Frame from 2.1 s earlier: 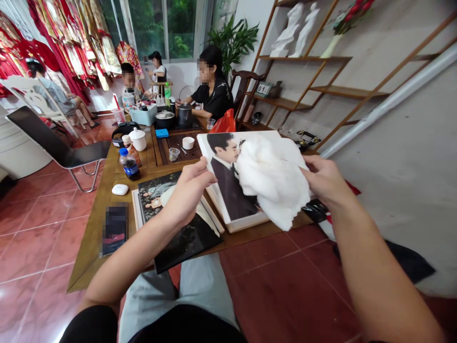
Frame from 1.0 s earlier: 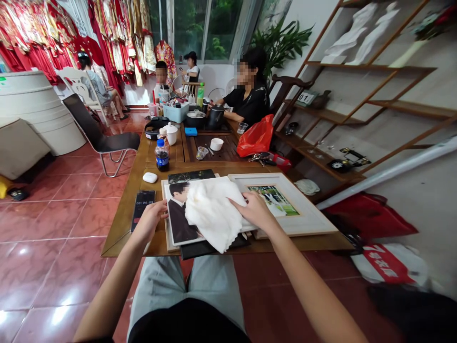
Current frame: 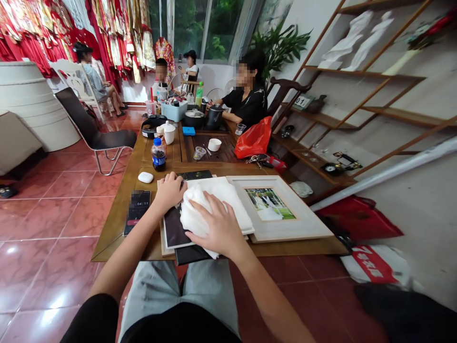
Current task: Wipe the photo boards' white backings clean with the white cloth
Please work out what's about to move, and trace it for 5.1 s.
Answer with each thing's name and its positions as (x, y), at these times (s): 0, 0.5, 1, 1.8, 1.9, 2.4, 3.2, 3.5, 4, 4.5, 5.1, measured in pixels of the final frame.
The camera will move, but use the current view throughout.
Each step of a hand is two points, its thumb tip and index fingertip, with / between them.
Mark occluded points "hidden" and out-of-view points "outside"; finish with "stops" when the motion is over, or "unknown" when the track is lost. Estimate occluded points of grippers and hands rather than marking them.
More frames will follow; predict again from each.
white cloth: (213, 210) (238, 216) (204, 222) (226, 219) (218, 220) (230, 220) (221, 222) (232, 220) (229, 218) (210, 219) (233, 218)
left hand: (185, 183)/(183, 183) (186, 186)/(185, 183) (185, 187)/(185, 183) (186, 188)/(188, 183) (189, 191)/(188, 182) (195, 198)/(194, 184) stops
right hand: (187, 234)/(188, 201) (221, 230)/(221, 208) (181, 256)/(179, 222) (205, 242)/(202, 218) (198, 246)/(195, 219) (210, 242)/(208, 217) (202, 253)/(199, 224) (214, 239)/(208, 217) (211, 238)/(207, 218) (192, 249)/(188, 226) (215, 234)/(214, 217)

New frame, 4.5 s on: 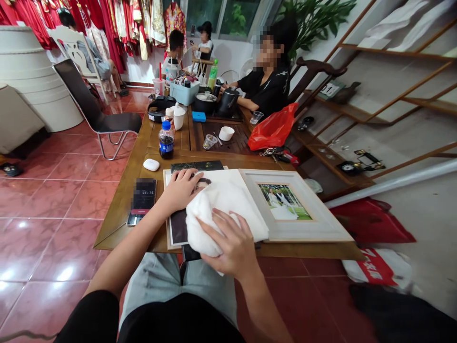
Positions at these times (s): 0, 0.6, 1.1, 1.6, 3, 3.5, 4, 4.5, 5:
white cloth: (221, 215) (248, 216) (228, 215) (237, 211) (241, 201) (246, 197) (227, 191) (230, 187) (240, 186)
left hand: (202, 187)/(203, 175) (201, 188)/(204, 176) (201, 184)/(204, 175) (200, 185)/(204, 176) (196, 183)/(200, 173) (189, 179)/(189, 172) stops
right hand: (200, 246)/(196, 220) (225, 231)/(225, 213) (206, 241)/(204, 216) (211, 229)/(210, 208) (218, 211)/(218, 189) (223, 204)/(225, 186) (207, 205)/(205, 184) (207, 197)/(205, 177) (218, 193)/(218, 175)

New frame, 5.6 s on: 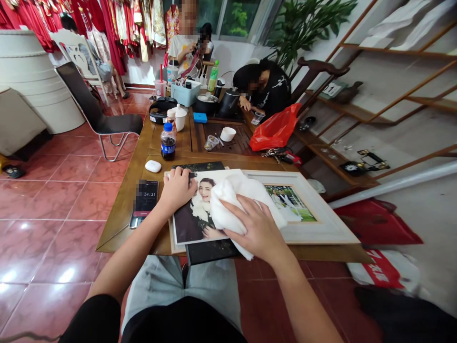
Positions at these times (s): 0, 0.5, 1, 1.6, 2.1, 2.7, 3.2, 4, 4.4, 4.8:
white cloth: (243, 206) (241, 188) (250, 208) (227, 217) (249, 208) (247, 195) (228, 191) (223, 178) (238, 176) (250, 197)
right hand: (223, 224)/(219, 200) (223, 195)/(223, 176) (229, 227)/(225, 204) (207, 251)/(200, 220) (223, 224)/(223, 201) (226, 204)/(228, 184) (206, 205)/(205, 183) (201, 189)/(199, 169) (218, 186)/(218, 167) (230, 209)/(230, 186)

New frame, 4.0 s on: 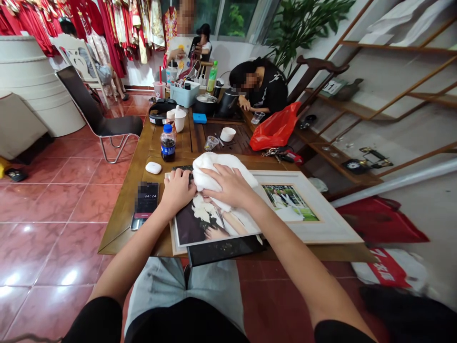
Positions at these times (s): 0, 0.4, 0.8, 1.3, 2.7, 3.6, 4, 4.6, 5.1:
white cloth: (224, 178) (238, 176) (251, 197) (254, 214) (225, 183) (209, 218) (228, 217) (254, 198) (238, 177)
right hand: (202, 190)/(200, 170) (219, 187)/(218, 167) (231, 209)/(230, 186) (233, 235)/(228, 208) (203, 195)/(202, 175) (184, 258)/(178, 222) (205, 243)/(200, 213) (231, 206)/(234, 186) (215, 180)/(219, 163)

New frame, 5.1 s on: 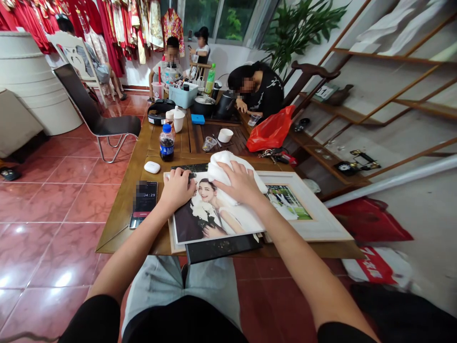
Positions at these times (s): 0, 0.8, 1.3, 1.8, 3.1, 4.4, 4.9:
white cloth: (235, 177) (245, 204) (232, 213) (222, 185) (218, 215) (253, 212) (212, 215)
right hand: (214, 180)/(217, 163) (225, 221)/(223, 197) (211, 239)/(205, 211) (202, 197)/(200, 176) (199, 257)/(187, 224) (230, 228)/(226, 205) (189, 253)/(181, 220)

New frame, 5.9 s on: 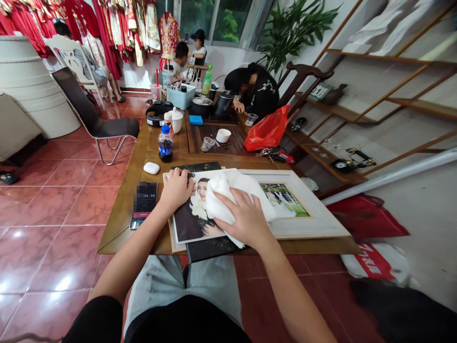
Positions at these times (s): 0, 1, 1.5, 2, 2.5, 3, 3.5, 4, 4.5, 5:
white cloth: (237, 200) (237, 187) (220, 180) (233, 179) (246, 199) (252, 212) (239, 206) (227, 178) (219, 177) (224, 198)
right hand: (215, 215)/(213, 193) (215, 195)/(217, 176) (200, 194)/(199, 173) (213, 184)/(215, 167) (224, 209)/(226, 189) (231, 226)/(230, 204) (216, 222)/(216, 199) (206, 185)/(207, 168) (198, 186)/(197, 169) (204, 218)/(199, 195)

